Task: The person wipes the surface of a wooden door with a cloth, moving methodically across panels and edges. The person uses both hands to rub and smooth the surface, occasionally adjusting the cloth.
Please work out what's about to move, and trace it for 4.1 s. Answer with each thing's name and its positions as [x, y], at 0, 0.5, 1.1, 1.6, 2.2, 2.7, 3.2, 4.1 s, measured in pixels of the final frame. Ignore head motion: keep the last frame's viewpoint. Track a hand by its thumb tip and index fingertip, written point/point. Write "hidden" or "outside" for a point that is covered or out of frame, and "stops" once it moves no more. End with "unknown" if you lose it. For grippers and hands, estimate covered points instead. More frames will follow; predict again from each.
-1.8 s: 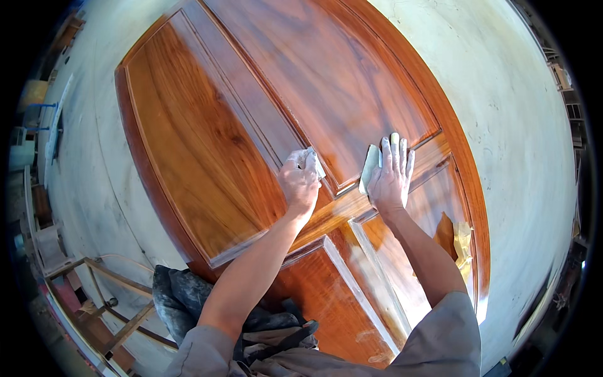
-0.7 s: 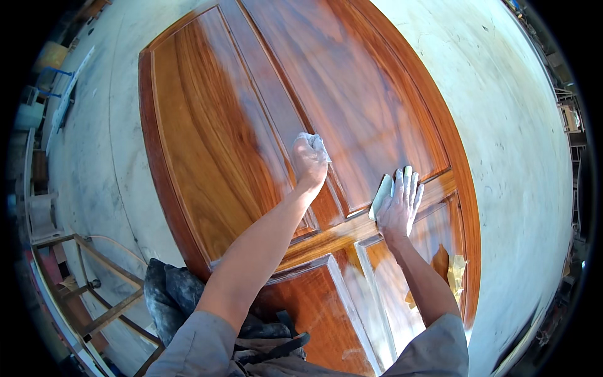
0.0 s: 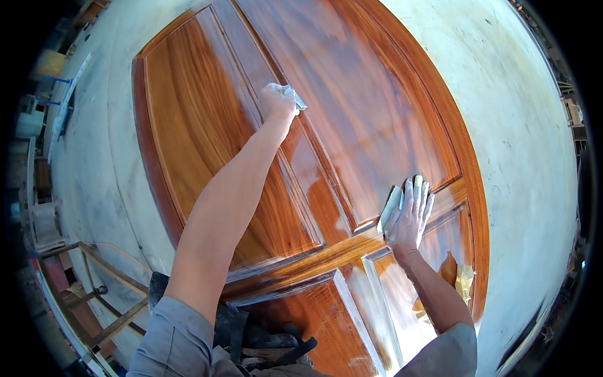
small white folded sanding cloth: [295, 99] [304, 199] [266, 116] [302, 197] [299, 218] [291, 192] [297, 199] [267, 127]
left hand: [294, 89]/[295, 93] [306, 191]/[304, 192] [272, 117]/[269, 122] [302, 186]/[299, 194] [302, 208]/[298, 211] [297, 190]/[291, 192] [300, 193]/[295, 197] [267, 119]/[261, 122]

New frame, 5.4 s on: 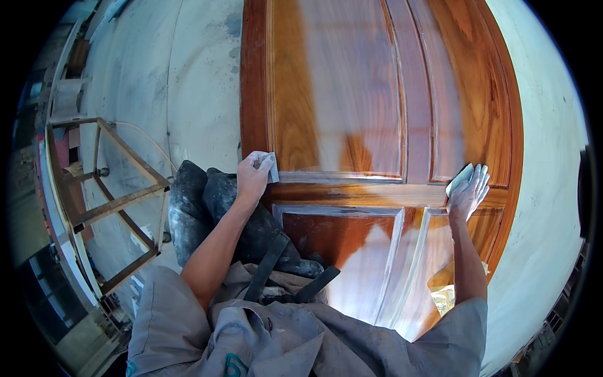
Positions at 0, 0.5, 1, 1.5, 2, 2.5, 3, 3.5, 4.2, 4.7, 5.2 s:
small white folded sanding cloth: [271, 167] [286, 171] [278, 172] [279, 147] [282, 161] [278, 87] [280, 134] [275, 180] [271, 90] [269, 147] [265, 127]
pale green sanding cloth: [460, 179] [411, 119] [409, 120] [407, 121] [410, 125] [407, 130] [410, 126] [407, 121] [406, 129] [407, 126] [406, 122]
left hand: [275, 156]/[277, 157] [281, 164]/[279, 163] [278, 166]/[277, 164] [279, 147]/[277, 147] [282, 149]/[280, 150] [276, 77]/[275, 79] [280, 123]/[278, 125] [275, 175]/[272, 173] [268, 81]/[265, 84] [270, 137]/[266, 139] [261, 147]/[271, 141]
right hand: [468, 180]/[480, 165] [423, 120]/[434, 103] unknown

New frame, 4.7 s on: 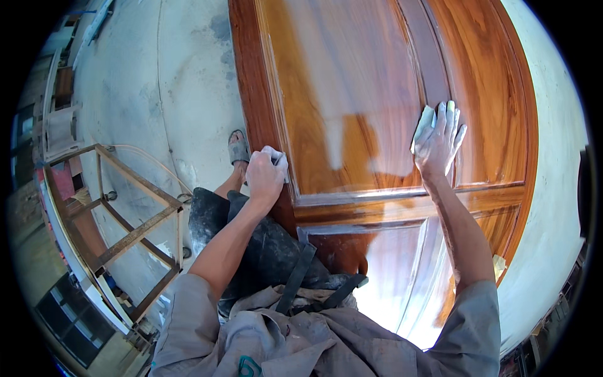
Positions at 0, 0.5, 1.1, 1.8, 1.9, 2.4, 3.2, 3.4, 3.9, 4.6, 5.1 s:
small white folded sanding cloth: [281, 163] [275, 147] [284, 174] [305, 191] [338, 233] [361, 250] [364, 251] [362, 252] [358, 255] stops
pale green sanding cloth: [423, 127] [422, 124] [423, 122] [420, 121] [421, 120] [351, 268] [337, 260] [337, 247] [323, 223] [337, 224] [395, 215]
left hand: [281, 155]/[277, 157] [274, 169]/[283, 162] [282, 196]/[290, 187] [307, 195]/[309, 193] [338, 225]/[340, 221] [345, 249]/[348, 234] [337, 267]/[355, 244] [327, 243]/[353, 234] [321, 227]/[347, 218] [336, 232]/[361, 218] [381, 225]/[406, 213]
right hand: [429, 126]/[442, 106] [429, 120]/[441, 102] [430, 118]/[442, 99] [428, 117]/[440, 98] [432, 118]/[439, 101] [366, 256]/[367, 251] [348, 252]/[340, 265] [362, 239]/[356, 242] [466, 202]/[483, 194] [464, 206]/[482, 197] [463, 207]/[481, 197]

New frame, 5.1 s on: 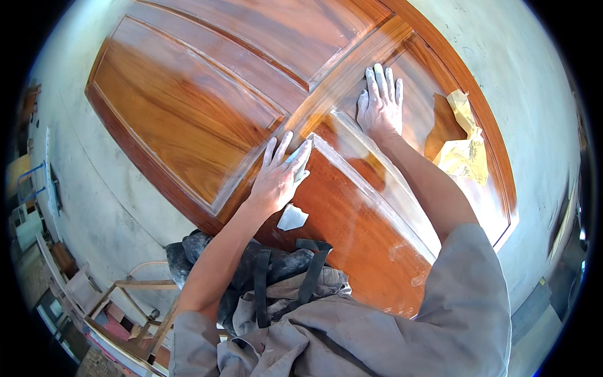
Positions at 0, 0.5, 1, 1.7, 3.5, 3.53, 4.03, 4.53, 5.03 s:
pale green sanding cloth: [300, 159] [281, 186] [303, 159] [274, 201] [274, 144] [270, 149] [232, 203] [260, 166] [276, 144]
left hand: [300, 178]/[305, 150] [290, 192]/[293, 164] [302, 175]/[306, 147] [275, 212]/[275, 186] [270, 161]/[275, 133] [270, 160]/[276, 132] [241, 208]/[236, 183] [266, 175]/[262, 149] [282, 153]/[278, 125]

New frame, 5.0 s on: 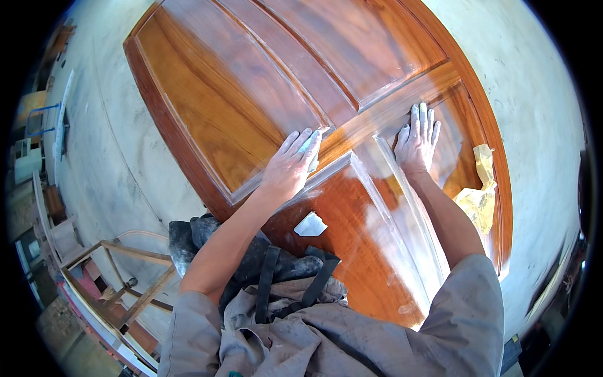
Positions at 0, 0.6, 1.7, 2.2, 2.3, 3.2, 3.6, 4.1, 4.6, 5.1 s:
pale green sanding cloth: [311, 151] [261, 190] [284, 220] [313, 243] [308, 247] [410, 135] [394, 144] [393, 145] [401, 134] [416, 135]
left hand: [314, 161]/[319, 134] [263, 197]/[268, 174] [274, 219]/[252, 195] [297, 230]/[304, 223] [296, 232]/[306, 228] [179, 234]/[178, 227] stops
right hand: [405, 127]/[415, 106] [408, 127]/[418, 107] [305, 216]/[294, 194] [306, 241]/[302, 220] [304, 265]/[296, 232] [412, 138]/[402, 120] [395, 147]/[387, 129] [397, 146]/[383, 132] [397, 145]/[387, 129] [410, 143]/[405, 124]

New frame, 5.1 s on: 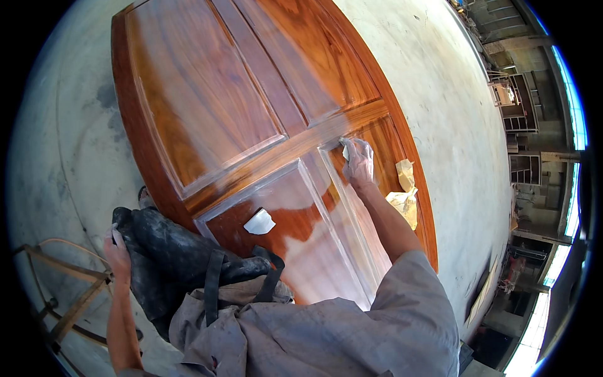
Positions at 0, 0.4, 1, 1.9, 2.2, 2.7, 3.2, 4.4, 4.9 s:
pale green sanding cloth: [348, 153] [333, 164] [336, 153] [324, 130] [325, 130] [321, 134] [321, 135] [325, 128] [335, 125]
right hand: [342, 160]/[340, 143] [338, 161]/[334, 145] [333, 157]/[331, 140] [329, 129]/[322, 122] [324, 133]/[318, 124] [322, 136]/[315, 126] [322, 136]/[317, 123] [324, 129]/[318, 122] [332, 129]/[325, 121]

